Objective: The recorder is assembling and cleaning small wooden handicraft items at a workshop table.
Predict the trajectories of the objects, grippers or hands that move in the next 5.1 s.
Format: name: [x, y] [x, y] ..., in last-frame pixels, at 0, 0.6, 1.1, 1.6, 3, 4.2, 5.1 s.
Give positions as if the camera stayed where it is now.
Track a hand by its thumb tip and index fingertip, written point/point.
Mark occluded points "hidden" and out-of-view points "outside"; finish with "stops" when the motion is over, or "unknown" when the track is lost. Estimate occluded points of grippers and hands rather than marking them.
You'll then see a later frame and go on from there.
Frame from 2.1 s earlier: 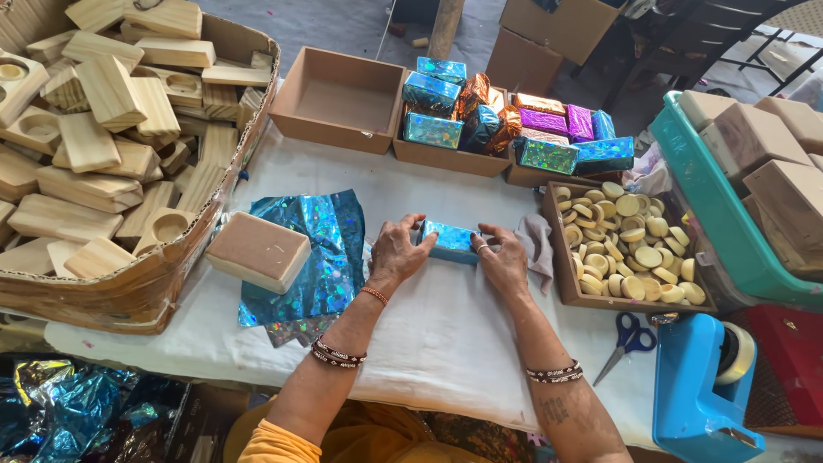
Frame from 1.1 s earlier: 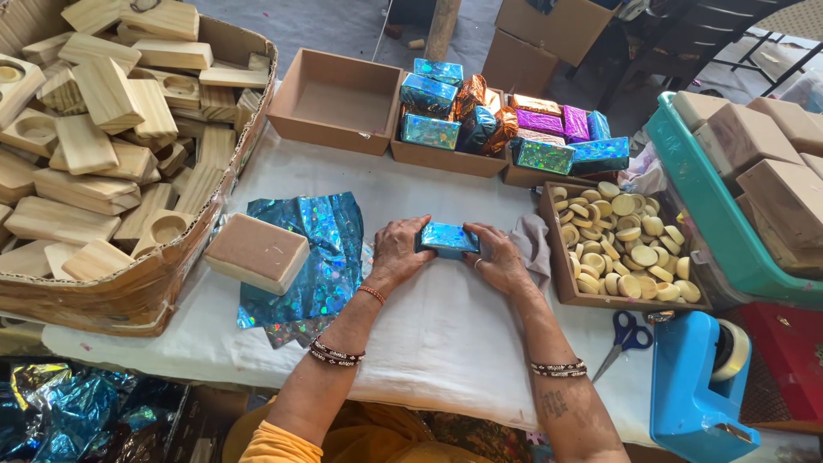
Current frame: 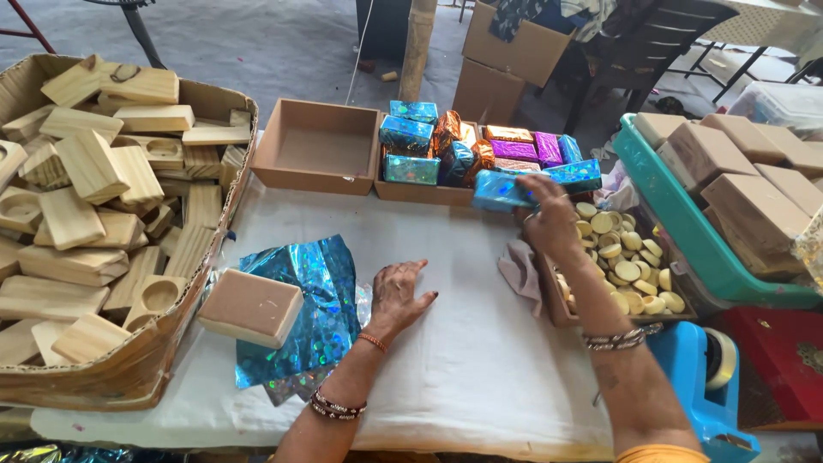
blue foil-wrapped box: [503, 192] [544, 135] [515, 136] stops
pale pink cloth: [521, 273] [521, 273] [521, 273] [521, 273] [494, 263] [442, 281] [441, 281]
wooden box with swivel lid: [91, 166] [91, 166] [91, 166] [91, 166] [91, 166] [82, 151] [192, 97]
left hand: [433, 294]/[423, 262] [434, 296]/[428, 268] [433, 295]/[428, 270] [434, 295]/[428, 270] [415, 276]/[413, 261] [148, 188]/[116, 165] [178, 118]/[171, 101]
right hand: [516, 213]/[520, 178] [550, 147]/[560, 122] [537, 133]/[522, 114] [499, 146]/[497, 131] [489, 266]/[494, 245] [452, 284]/[449, 266] [451, 283]/[448, 264]

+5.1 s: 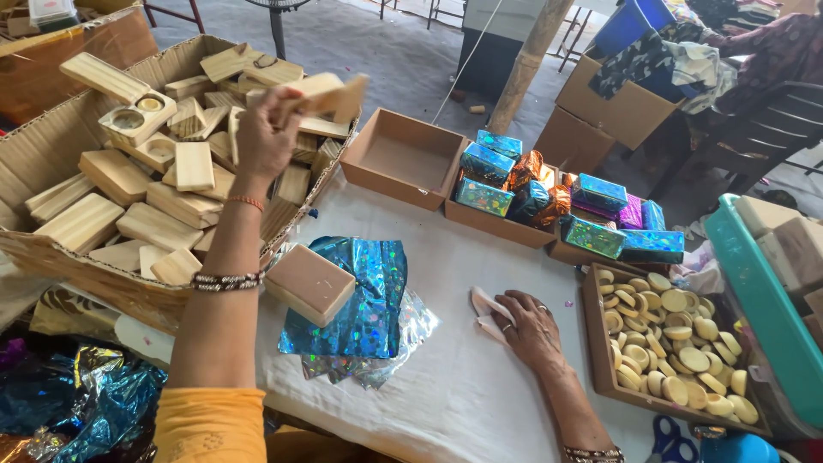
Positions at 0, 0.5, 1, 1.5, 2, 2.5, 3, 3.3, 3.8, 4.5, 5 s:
pale pink cloth: [489, 313] [498, 310] [510, 305] [557, 293] [510, 286] [480, 284] [517, 288] [509, 283] [552, 311] [533, 306] [486, 287]
wooden box with swivel lid: [315, 94] [492, 250] [493, 278] [513, 300] [493, 285] [482, 302] [501, 311] [500, 313] [498, 309] [487, 293] [502, 310]
left hand: [303, 111]/[301, 96] [454, 250]/[462, 243] [466, 278]/[460, 260] [484, 299]/[485, 275] [495, 305]/[483, 272] [487, 319]/[484, 312] [500, 333]/[491, 268] [501, 331]/[482, 262] [500, 321]/[480, 261] [480, 320]/[477, 274] [490, 319]/[488, 262]
right hand: [499, 318]/[500, 298] [514, 316]/[510, 300] [508, 313]/[505, 301] [563, 290]/[562, 288] [514, 301]/[517, 292] [489, 304]/[485, 277] [511, 304]/[519, 282] [519, 297]/[517, 289] [495, 304]/[491, 291] [532, 323]/[533, 299] [491, 312]/[491, 289]

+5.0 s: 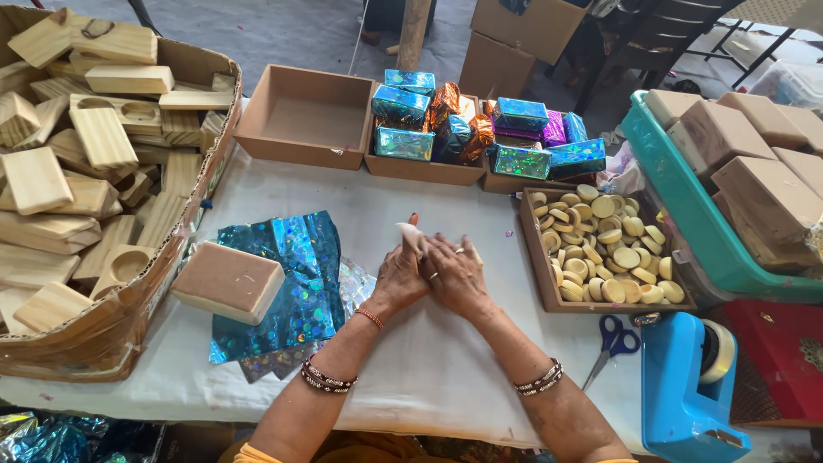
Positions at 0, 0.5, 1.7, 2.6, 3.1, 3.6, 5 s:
pale pink cloth: [413, 239] [467, 212] [449, 218] [482, 210] [438, 229] [404, 245] [453, 239]
left hand: [428, 269]/[413, 213] [437, 257]/[428, 249] [438, 276]/[431, 249] [439, 279]/[434, 253] [437, 277]/[429, 253] [424, 270]/[423, 261] [433, 269]/[432, 262]
right hand: [426, 262]/[421, 240] [483, 236]/[478, 230] [465, 227]/[461, 222] [489, 222]/[487, 222] [449, 236]/[449, 230] [425, 258]/[419, 240] [430, 258]/[420, 242]

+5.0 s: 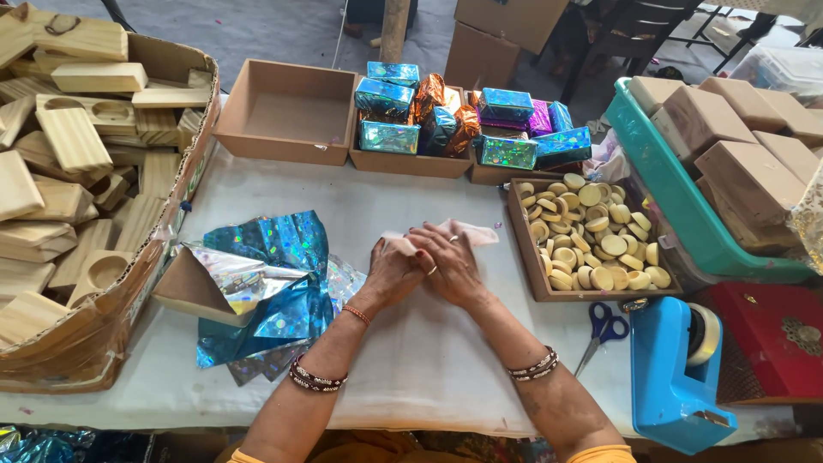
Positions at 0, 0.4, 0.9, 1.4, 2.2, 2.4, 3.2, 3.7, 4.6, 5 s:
pale pink cloth: [444, 234] [472, 236] [448, 222] [459, 211] [477, 208] [471, 210] [475, 212] [459, 215] [467, 216] [416, 245]
left hand: [425, 265]/[424, 257] [429, 271]/[421, 243] [427, 269]/[413, 245] [432, 273]/[420, 255] [432, 276]/[418, 253] [433, 276]/[419, 256] [434, 273]/[419, 259] [430, 267]/[415, 232] [430, 281]/[419, 246] [423, 270]/[414, 238]
right hand: [421, 254]/[411, 238] [476, 225]/[479, 224] [462, 238]/[458, 215] [457, 225]/[458, 224] [475, 217]/[476, 222] [467, 222]/[468, 222] [464, 223]/[466, 227] [463, 222]/[460, 228] [465, 225]/[465, 224] [415, 262]/[410, 239]

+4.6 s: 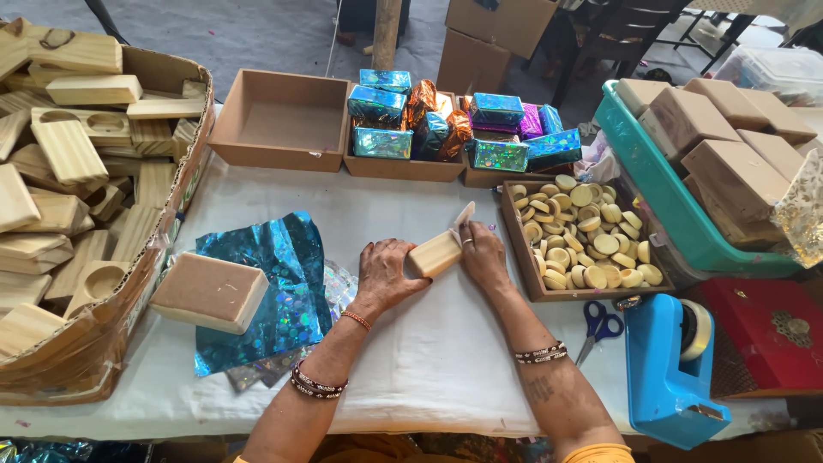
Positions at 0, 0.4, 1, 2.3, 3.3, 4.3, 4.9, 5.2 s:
pale pink cloth: [463, 217] [413, 248] [418, 247] [409, 248] [463, 217] [407, 250] [419, 240] [439, 235]
left hand: [427, 283]/[416, 248] [420, 272]/[411, 241] [428, 279]/[418, 260] [422, 273]/[414, 260] [433, 280]/[416, 239] [415, 255]/[411, 249] [427, 272]/[417, 251] [430, 273]/[417, 250]
right hand: [461, 227]/[461, 226] [412, 264]/[406, 242] [422, 256]/[418, 239] [418, 257]/[415, 238] [465, 223]/[466, 223] [420, 256]/[413, 240] [438, 249]/[434, 231] [444, 247]/[442, 227]

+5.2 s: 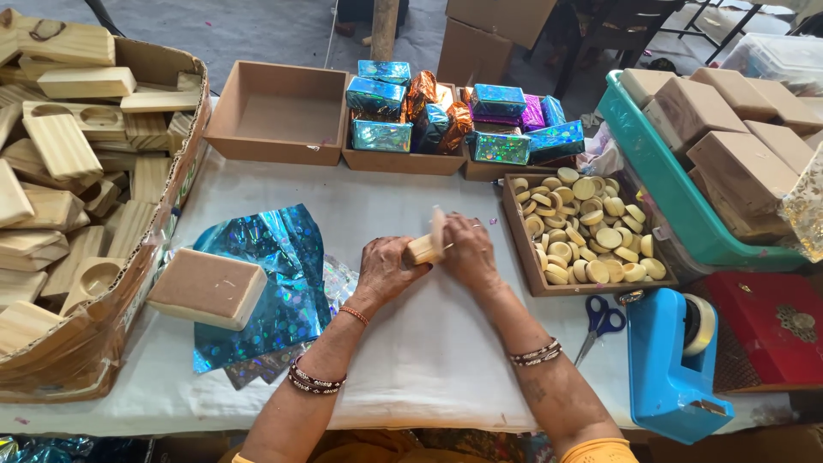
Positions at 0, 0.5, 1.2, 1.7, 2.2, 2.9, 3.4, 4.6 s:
pale pink cloth: [437, 230] [408, 250] [431, 240] [421, 252] [420, 253] [414, 260] [455, 225] [451, 235]
left hand: [428, 268]/[415, 245] [421, 265]/[415, 256] [427, 262]/[414, 246] [424, 264]/[410, 235] [426, 282]/[412, 224] [428, 279]/[413, 223] [429, 269]/[416, 232] [430, 272]/[416, 257]
right hand: [442, 242]/[441, 222] [419, 258]/[412, 232] [433, 250]/[428, 227] [426, 246]/[418, 229] [437, 242]/[432, 226] [432, 241]/[429, 230] [465, 221]/[464, 215] [458, 226]/[454, 227]

